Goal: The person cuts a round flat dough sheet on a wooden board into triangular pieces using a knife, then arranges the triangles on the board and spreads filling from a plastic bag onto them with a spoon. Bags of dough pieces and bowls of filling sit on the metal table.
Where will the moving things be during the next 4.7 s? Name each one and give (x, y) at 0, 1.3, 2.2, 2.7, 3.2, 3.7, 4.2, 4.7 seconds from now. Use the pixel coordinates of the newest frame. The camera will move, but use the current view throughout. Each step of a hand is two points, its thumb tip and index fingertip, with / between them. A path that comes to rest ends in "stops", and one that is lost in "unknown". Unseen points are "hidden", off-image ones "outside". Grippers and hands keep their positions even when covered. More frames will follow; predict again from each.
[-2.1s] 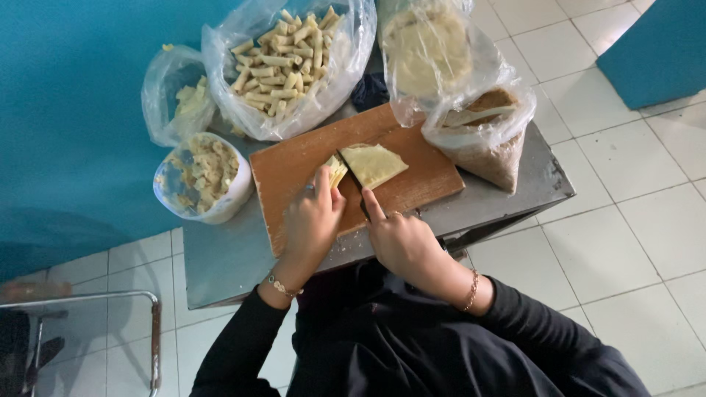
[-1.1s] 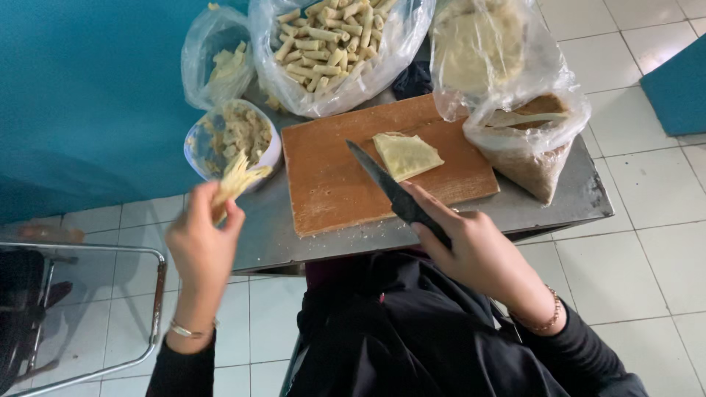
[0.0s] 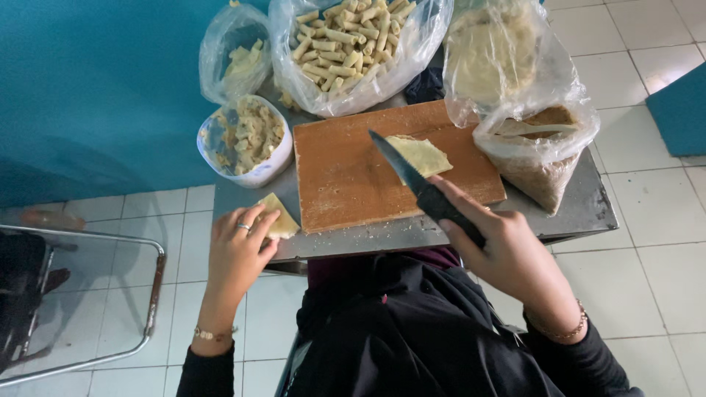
black-handled knife: (422, 187) (500, 143) (471, 150) (438, 128) (393, 101) (399, 102) stops
stack of triangular dough sheets: (420, 157) (411, 165) (264, 209) (265, 208) (265, 209) (267, 208) (260, 205) (260, 205)
plastic bag of round dough sheets: (492, 53) (492, 53) (492, 53) (492, 53) (492, 53) (492, 53) (489, 47) (489, 37)
left hand: (273, 238)/(273, 213) (405, 179)/(413, 150) (252, 205)/(243, 200) (253, 204)/(239, 192) (254, 206)/(241, 194) (257, 207)/(244, 193) (272, 209)/(250, 193) (462, 68)/(536, 23)
right hand: (442, 224)/(436, 175) (503, 181)/(506, 138) (487, 183)/(486, 144) (436, 164)/(455, 120) (365, 137)/(385, 92) (465, 139)/(463, 107) (507, 84)/(489, 85) (497, 103)/(506, 38)

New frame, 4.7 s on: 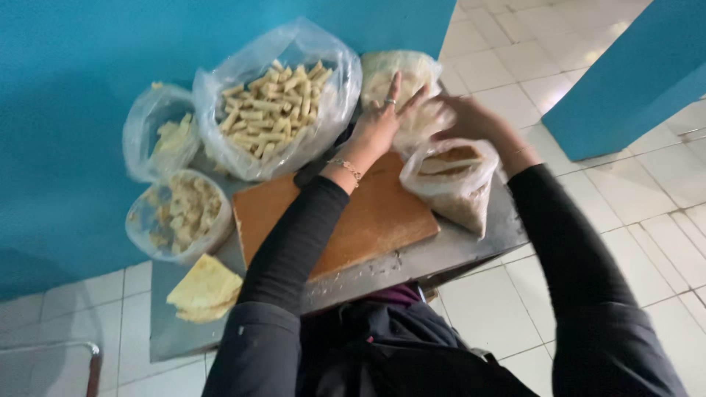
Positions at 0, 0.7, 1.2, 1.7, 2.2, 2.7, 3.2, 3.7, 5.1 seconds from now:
left hand: (384, 117)/(436, 76) (412, 134)/(407, 122) (403, 161)/(406, 113) (399, 120)/(411, 105) (403, 126)/(403, 121) (407, 163)/(404, 158) (413, 170)/(411, 142) (401, 164)/(394, 136) (202, 314)/(206, 316)
right hand: (420, 143)/(416, 89) (413, 154)/(407, 115) (418, 119)/(418, 107) (423, 158)/(413, 139) (412, 131)/(420, 102) (427, 153)/(413, 129) (421, 139)/(413, 132) (414, 246)/(401, 235) (431, 241)/(419, 234)

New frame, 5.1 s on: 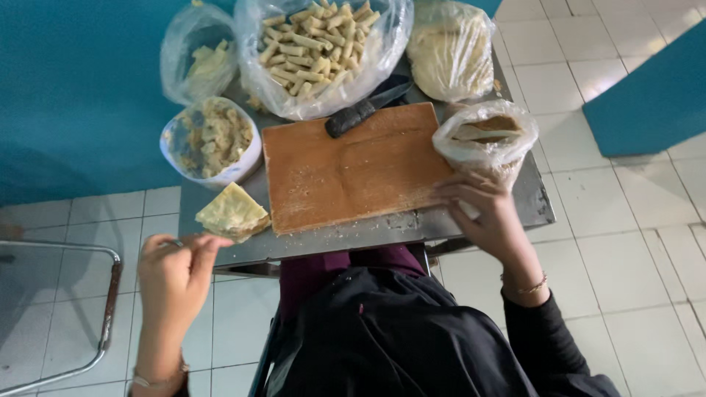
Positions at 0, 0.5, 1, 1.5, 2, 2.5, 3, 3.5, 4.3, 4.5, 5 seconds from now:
black-handled knife: (366, 108) (372, 103) (409, 85) (405, 89) (368, 100) stops
stack of triangular dough sheets: (232, 210) (232, 210) (232, 210) (232, 210) (241, 209) (247, 214) (353, 200) (362, 193) (368, 199) (364, 202) (361, 202)
left hand: (223, 236)/(226, 239) (241, 246)/(246, 240) (239, 251)/(244, 244) (235, 248)/(241, 241) (240, 210)/(220, 200) (239, 210)/(225, 208) (351, 201)/(346, 186) (369, 220)/(352, 177) (374, 225)/(364, 193) (361, 219)/(356, 189) (367, 218)/(357, 187)
right hand: (447, 206)/(437, 197) (351, 133)/(328, 119) (422, 101)/(425, 72) (417, 78)/(428, 63) (397, 105)/(417, 62) (389, 190)/(383, 174) (356, 229)/(359, 207) (377, 215)/(376, 202) (378, 210)/(380, 205) stops

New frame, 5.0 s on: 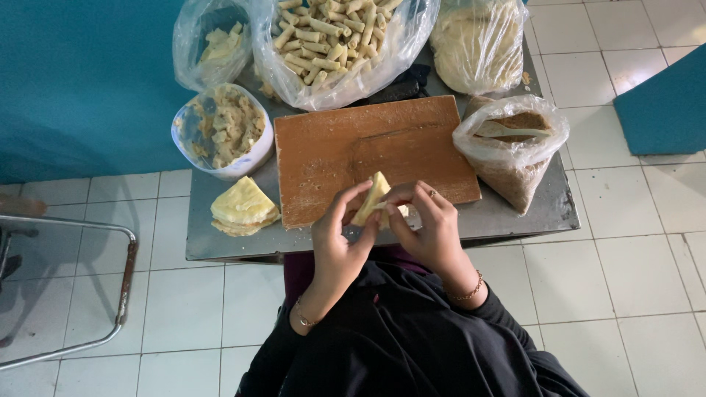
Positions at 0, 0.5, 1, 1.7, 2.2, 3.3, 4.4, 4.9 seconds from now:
stack of triangular dough sheets: (374, 201) (371, 205) (354, 209) (358, 206) (364, 205) (373, 201) (330, 188) (354, 191)
single triangular dough sheet: hidden (403, 183) (479, 157) (429, 174) (436, 171) stops
single triangular dough sheet: hidden hidden hidden hidden hidden (383, 209) (377, 173) (379, 171)
left hand: (379, 215)/(370, 183) (364, 213)/(352, 185) (334, 210)/(324, 185) (346, 205)/(334, 183) (363, 206)/(353, 184) (376, 219)/(365, 180) (326, 199)/(309, 168) (346, 202)/(338, 172)
right hand: (392, 205)/(393, 200) (429, 172)/(418, 171) (508, 147)/(505, 146) (423, 194)/(436, 176) (373, 233)/(377, 215) (394, 204)/(392, 202) (383, 192)/(382, 189) (393, 198)/(393, 189)

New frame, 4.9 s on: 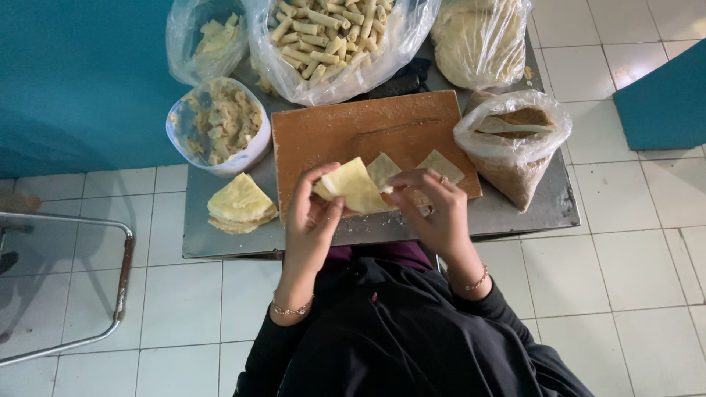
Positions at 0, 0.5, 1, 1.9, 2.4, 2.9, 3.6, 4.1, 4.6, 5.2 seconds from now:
stack of triangular dough sheets: (353, 187) (373, 193) (375, 195) (377, 197) (376, 199) (371, 200) (352, 209) (279, 192) (248, 191) (285, 186)
torn thin dough sheet: hidden hidden hidden hidden (407, 188) (407, 188) (374, 206) (394, 182) (237, 76) (205, 41)
left hand: (345, 199)/(337, 169) (370, 207)/(379, 180) (379, 215)/(384, 189) (368, 209)/(360, 210) (357, 206)/(352, 210) (343, 204)/(341, 206) (335, 209)/(326, 208) (250, 200)/(243, 203) (217, 202)/(210, 202) (265, 191)/(256, 188)
right hand: (393, 195)/(393, 186) (383, 204)/(385, 191) (389, 206)/(390, 199) (387, 210)/(387, 204) (431, 178)/(423, 177) (447, 167)/(436, 164) (382, 207)/(387, 201) (401, 185)/(404, 184) (246, 67)/(241, 52) (298, 172)/(284, 150)

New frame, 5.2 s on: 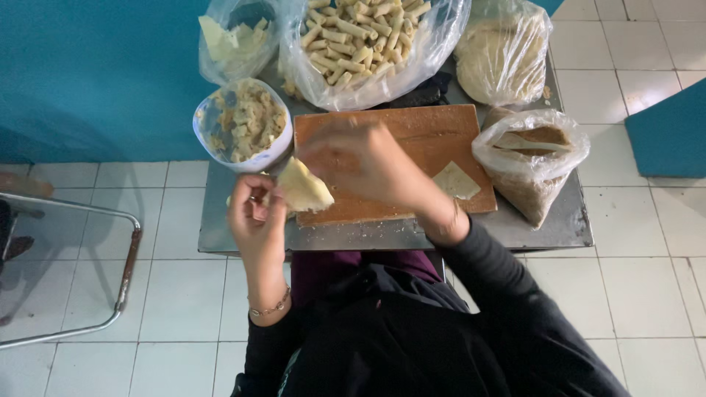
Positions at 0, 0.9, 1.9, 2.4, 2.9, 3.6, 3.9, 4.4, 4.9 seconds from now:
stack of triangular dough sheets: (301, 187) (374, 207) (287, 192) (290, 193) (318, 199) (301, 191) (316, 190) (366, 198) (379, 205)
single triangular dough sheet: hidden (400, 211) (398, 157) (337, 187) (356, 185) stops
single triangular dough sheet: hidden hidden hidden hidden (331, 189) (397, 152) (418, 138) (425, 136) (425, 136)
left hand: (281, 191)/(273, 188) (373, 213)/(367, 210) (259, 190)/(258, 187) (270, 191)/(268, 190) (305, 197)/(301, 201) (294, 180)/(292, 185) (307, 190)/(306, 184) (364, 207)/(357, 188) (376, 222)/(367, 199)
right hand: (317, 175)/(305, 152) (397, 207)/(393, 205) (384, 168)/(386, 164) (332, 197)/(331, 194) (337, 198)/(338, 166) (402, 138)/(394, 108) (430, 123)/(419, 92) (373, 220)/(380, 197) (392, 216)/(396, 207)

